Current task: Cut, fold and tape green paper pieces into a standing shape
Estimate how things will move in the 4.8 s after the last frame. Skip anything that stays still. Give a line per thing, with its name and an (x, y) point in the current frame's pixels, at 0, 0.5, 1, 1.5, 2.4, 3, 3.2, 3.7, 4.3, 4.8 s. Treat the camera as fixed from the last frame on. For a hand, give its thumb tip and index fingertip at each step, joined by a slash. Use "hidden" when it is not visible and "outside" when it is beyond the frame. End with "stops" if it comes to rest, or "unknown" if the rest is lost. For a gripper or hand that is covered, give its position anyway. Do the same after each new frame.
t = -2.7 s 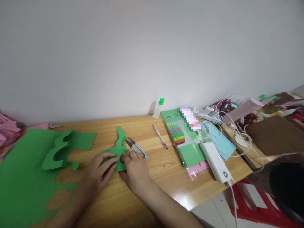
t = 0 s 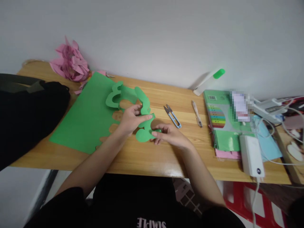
green lobed paper cutout: (146, 118) (148, 118) (147, 119) (149, 117) (156, 105) (155, 91) (156, 80) (166, 70) (207, 85) (211, 87)
blue-handled thread snips: (172, 117) (172, 117) (172, 117) (172, 117) (172, 117) (172, 114) (171, 115) (204, 117) (210, 150) (207, 151)
left hand: (154, 117)/(148, 110) (156, 115)/(150, 111) (154, 118)/(150, 111) (147, 103)/(151, 108) (158, 122)/(154, 112) (155, 111)/(148, 108) (154, 107)/(146, 104) (160, 114)/(150, 108) (167, 131)/(165, 125) (168, 136)/(169, 130)
right hand: (151, 132)/(150, 134) (151, 134)/(154, 135) (151, 136)/(155, 137) (155, 128)/(155, 135) (162, 118)/(159, 122) (174, 117)/(173, 111) (176, 124)/(173, 117) (208, 115)/(187, 120) (200, 152)/(192, 147) (198, 152)/(190, 151)

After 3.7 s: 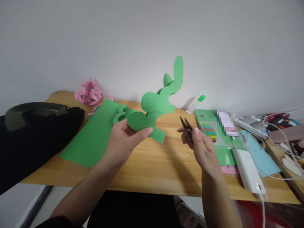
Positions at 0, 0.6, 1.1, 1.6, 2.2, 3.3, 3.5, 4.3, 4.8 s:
green lobed paper cutout: (158, 103) (179, 112) (180, 113) (181, 113) (181, 113) (181, 115) (175, 112) (171, 122) (174, 127)
blue-handled thread snips: (189, 131) (186, 151) (185, 153) (186, 154) (186, 153) (186, 151) (188, 144) (169, 142) (170, 144)
left hand: (155, 129)/(149, 125) (159, 139)/(158, 135) (160, 143)/(160, 138) (161, 144)/(161, 139) (162, 144)/(162, 138) (164, 143)/(162, 138) (161, 139)/(157, 135) (165, 144)/(159, 138) (165, 147)/(163, 142)
right hand: (191, 130)/(178, 134) (182, 154)/(178, 152) (182, 155)/(177, 155) (184, 155)/(180, 155) (184, 154)/(179, 154) (182, 153)/(179, 152) (182, 145)/(181, 142) (169, 146)/(166, 147) (173, 149)/(170, 154)

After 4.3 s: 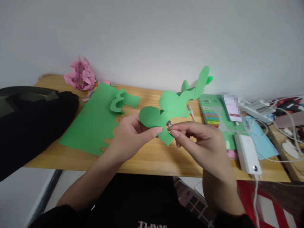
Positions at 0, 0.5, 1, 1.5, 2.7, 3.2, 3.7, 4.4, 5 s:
green lobed paper cutout: (175, 104) (178, 110) (181, 116) (135, 94) (115, 91) (135, 94) (159, 114) (155, 123) (171, 130)
left hand: (167, 129)/(161, 123) (167, 133)/(164, 127) (168, 137)/(168, 131) (132, 116)/(124, 113) (121, 109)/(115, 107) (141, 115)/(134, 111) (148, 128)/(153, 128) (160, 139)/(153, 135) (142, 118)/(143, 116)
right hand: (172, 132)/(169, 133) (176, 135)/(172, 139) (176, 136)/(176, 141) (168, 128)/(166, 131) (125, 107)/(124, 115) (139, 112)/(140, 112) (165, 105)/(151, 111) (169, 129)/(170, 122) (174, 129)/(174, 125)

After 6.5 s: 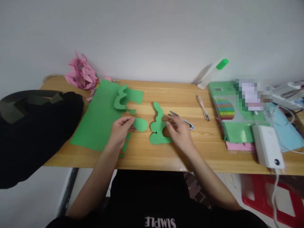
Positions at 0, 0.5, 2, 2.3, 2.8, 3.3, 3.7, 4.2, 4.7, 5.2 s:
blue-handled thread snips: (182, 120) (182, 120) (182, 120) (182, 120) (178, 120) (181, 120) (194, 107) (190, 92) (205, 88) (177, 111)
green oval paper piece: (140, 125) (152, 131) (166, 122) (160, 126) (153, 111) (150, 110) (156, 116) (156, 105) (163, 65) hidden
left hand: (136, 118)/(134, 120) (160, 143)/(158, 143) (150, 118)/(153, 118) (159, 122)/(157, 123) (154, 117)/(147, 116) (152, 114)/(144, 115) (156, 119)/(150, 120) (157, 97)/(151, 97) (177, 89)/(169, 106) (161, 66)/(159, 93)
right hand: (166, 122)/(165, 120) (157, 135)/(158, 141) (173, 120)/(175, 124) (166, 124)/(169, 127) (187, 123)/(182, 117) (185, 124)/(183, 121) (180, 106)/(178, 112) (172, 103)/(175, 108) (193, 81)/(181, 100) (186, 91)/(162, 120)

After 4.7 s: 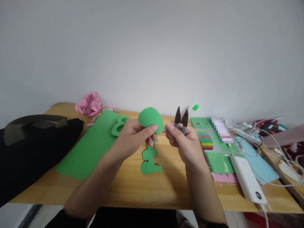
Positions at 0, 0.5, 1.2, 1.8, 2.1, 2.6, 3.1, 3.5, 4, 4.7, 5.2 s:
blue-handled thread snips: (181, 125) (162, 141) (161, 137) (161, 137) (161, 137) (161, 138) (161, 138) stops
green oval paper piece: (152, 120) (139, 113) (144, 115) (143, 116) (143, 116) (143, 116) (143, 117) (142, 117) (146, 119) (146, 121) (147, 122)
left hand: (161, 127)/(156, 137) (152, 116)/(150, 129) (153, 121)/(151, 137) (153, 121)/(150, 138) (153, 122)/(151, 138) (153, 121)/(151, 137) (153, 122)/(151, 139) (153, 124)/(149, 141) (155, 127)/(150, 142) (153, 123)/(148, 141) (155, 126)/(150, 141)
right hand: (169, 124)/(165, 133) (164, 130)/(152, 147) (163, 129)/(155, 148) (163, 130)/(158, 149) (163, 130)/(157, 149) (163, 130)/(157, 151) (163, 131)/(158, 151) (163, 132)/(159, 151) (164, 132)/(160, 152) stops

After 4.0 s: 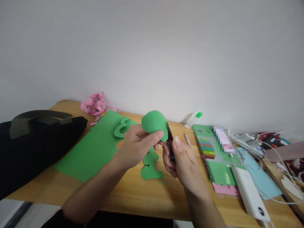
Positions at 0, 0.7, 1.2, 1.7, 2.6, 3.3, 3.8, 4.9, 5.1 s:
left hand: (164, 132)/(157, 147) (162, 128)/(156, 145) (165, 130)/(158, 145) (164, 129)/(156, 143) (164, 129)/(155, 144) (163, 128)/(156, 142) (163, 130)/(154, 144) (159, 126)/(153, 135) (160, 130)/(154, 137)
right hand: (173, 138)/(167, 157) (173, 138)/(167, 159) (175, 138)/(168, 159) (175, 138)/(168, 159) (175, 139)/(169, 159) (176, 138)/(170, 159) (176, 138)/(170, 159) stops

